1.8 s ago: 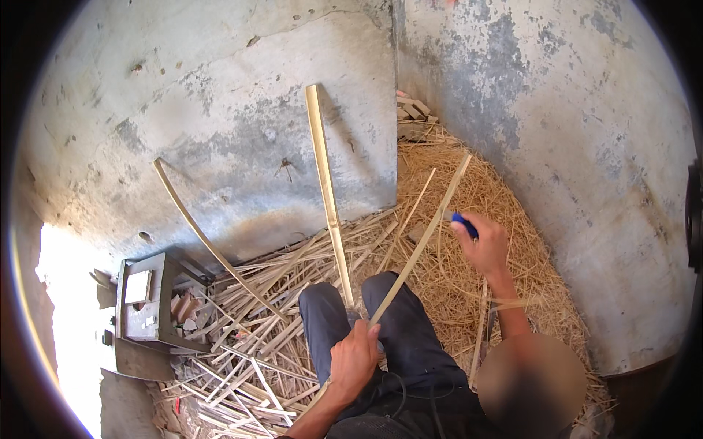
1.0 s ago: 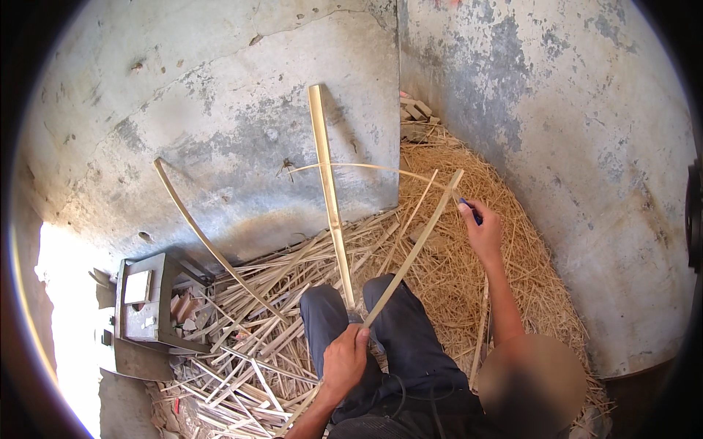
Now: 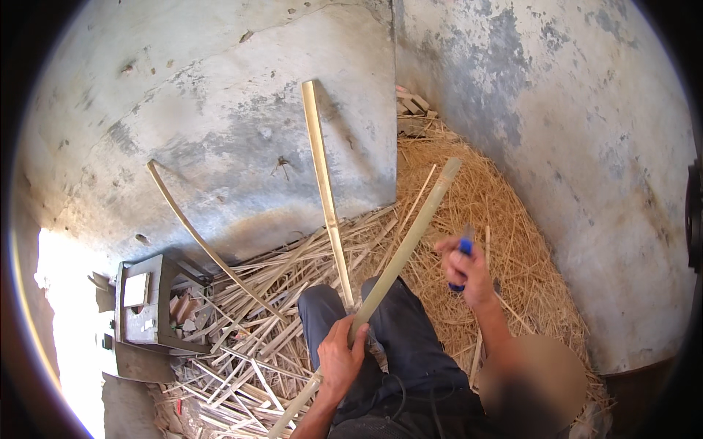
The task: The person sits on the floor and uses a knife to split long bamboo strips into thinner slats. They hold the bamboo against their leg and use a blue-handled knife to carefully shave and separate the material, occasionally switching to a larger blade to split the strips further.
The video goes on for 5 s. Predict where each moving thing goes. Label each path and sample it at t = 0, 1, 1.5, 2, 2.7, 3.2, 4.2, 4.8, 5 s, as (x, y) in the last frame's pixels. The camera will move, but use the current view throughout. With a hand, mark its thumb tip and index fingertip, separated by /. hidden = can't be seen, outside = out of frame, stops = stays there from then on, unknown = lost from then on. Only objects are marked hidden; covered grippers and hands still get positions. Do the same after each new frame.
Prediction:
long bamboo strip: (382, 286) (383, 302) (382, 304) (376, 312) (364, 277) (423, 262) (426, 242) (435, 249) (424, 242)
blue-handled utility knife: (462, 255) (473, 215) (469, 223) (490, 227) (519, 214) (465, 252) (480, 247) (467, 258) (452, 265)
left hand: (366, 326)/(356, 318) (356, 340)/(347, 331) (355, 344)/(347, 334) (337, 351)/(331, 341) (321, 338)/(342, 345) (372, 319)/(398, 329) (380, 343)/(384, 334) (395, 337)/(386, 323) (395, 334)/(385, 320)
right hand: (454, 250)/(443, 240) (463, 222)/(470, 231) (466, 229)/(470, 231) (481, 241)/(482, 255) (511, 215)/(516, 219) (438, 251)/(427, 244) (446, 248)/(444, 226) (432, 267)/(427, 240) (440, 276)/(432, 258)

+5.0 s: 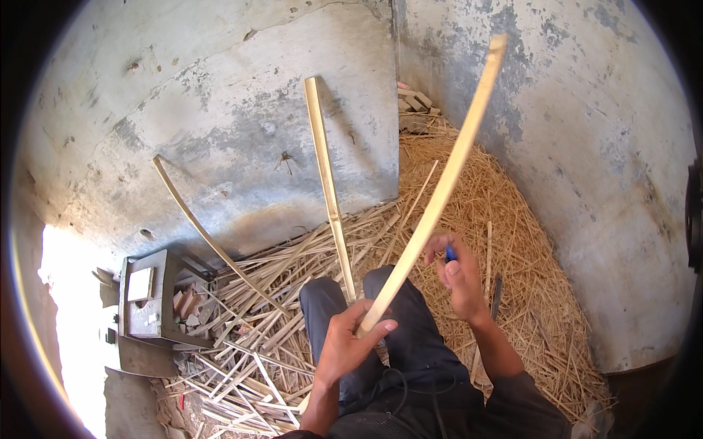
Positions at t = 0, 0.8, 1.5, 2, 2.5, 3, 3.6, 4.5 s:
long bamboo strip: (423, 233) (412, 207) (409, 211) (408, 217) (410, 244) (403, 273) (385, 270) (424, 223)
blue-handled utility knife: (450, 255) (391, 311) (392, 304) (395, 298) (437, 240) (462, 187) (499, 212) (447, 241)
left hand: (394, 323)/(385, 310) (404, 315)/(368, 285) (393, 306)/(377, 294) (389, 305)/(373, 301) (377, 327)/(374, 327) (365, 352)/(361, 354) (355, 353)/(348, 356) (374, 315)/(383, 306)
right hand: (438, 264)/(430, 248) (386, 319)/(388, 293) (390, 311)/(394, 286) (395, 298)/(402, 275) (433, 239)/(440, 225) (458, 183)/(462, 180) (492, 196)/(483, 198) (436, 248)/(431, 237)

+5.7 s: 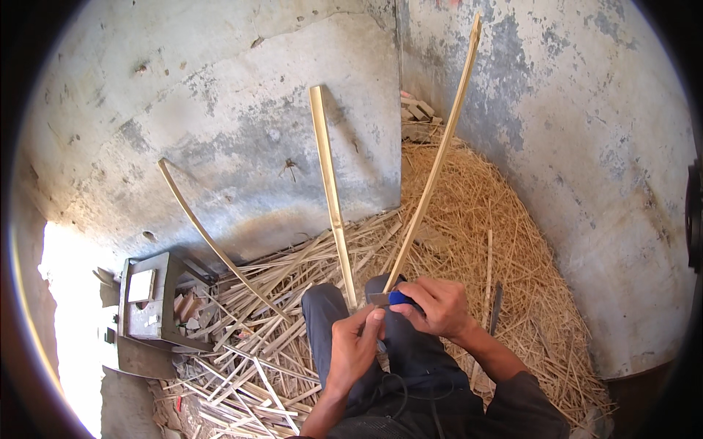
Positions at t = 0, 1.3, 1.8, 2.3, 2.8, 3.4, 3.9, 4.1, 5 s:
long bamboo strip: (417, 219) (417, 283) (440, 257) (450, 241) (434, 228) (459, 245) (446, 226) (432, 220) (421, 215)
blue-handled utility knife: (398, 299) (502, 195) (469, 240) (463, 250) (432, 289) (489, 241) (461, 259) (413, 295) (407, 291)
left hand: (381, 311)/(385, 318) (353, 366)/(361, 366) (364, 331)/(381, 329) (398, 303)/(414, 301) (411, 306)/(396, 275) (389, 340)/(375, 298) (398, 327)/(388, 306) (403, 316)/(395, 297) (393, 303)/(385, 296)
right hand: (393, 306)/(403, 288) (497, 187)/(489, 189) (442, 239)/(436, 233) (451, 257)/(447, 245) (420, 295)/(423, 276) (463, 236)/(453, 238) (463, 264)/(451, 249) (407, 307)/(414, 285) (403, 301)/(413, 282)

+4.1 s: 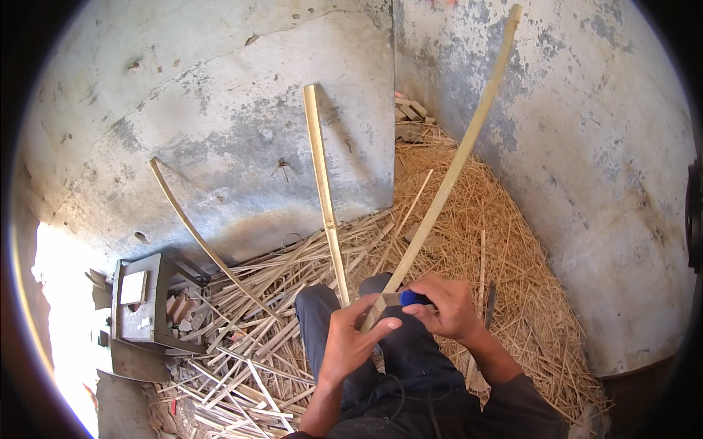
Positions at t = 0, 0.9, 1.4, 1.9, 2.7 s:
long bamboo strip: (428, 222) (418, 216) (408, 236) (403, 244) (408, 274)
blue-handled utility knife: (410, 297) (404, 293) (419, 264) (428, 240) (483, 172)
left hand: (400, 318)/(391, 299) (390, 305)/(381, 298) (377, 318)/(372, 316) (368, 333)/(363, 331) (357, 363)/(356, 362)
right hand: (404, 309)/(411, 287) (399, 303)/(410, 284) (411, 273)/(422, 258) (419, 247)/(428, 234) (476, 168)/(479, 166)

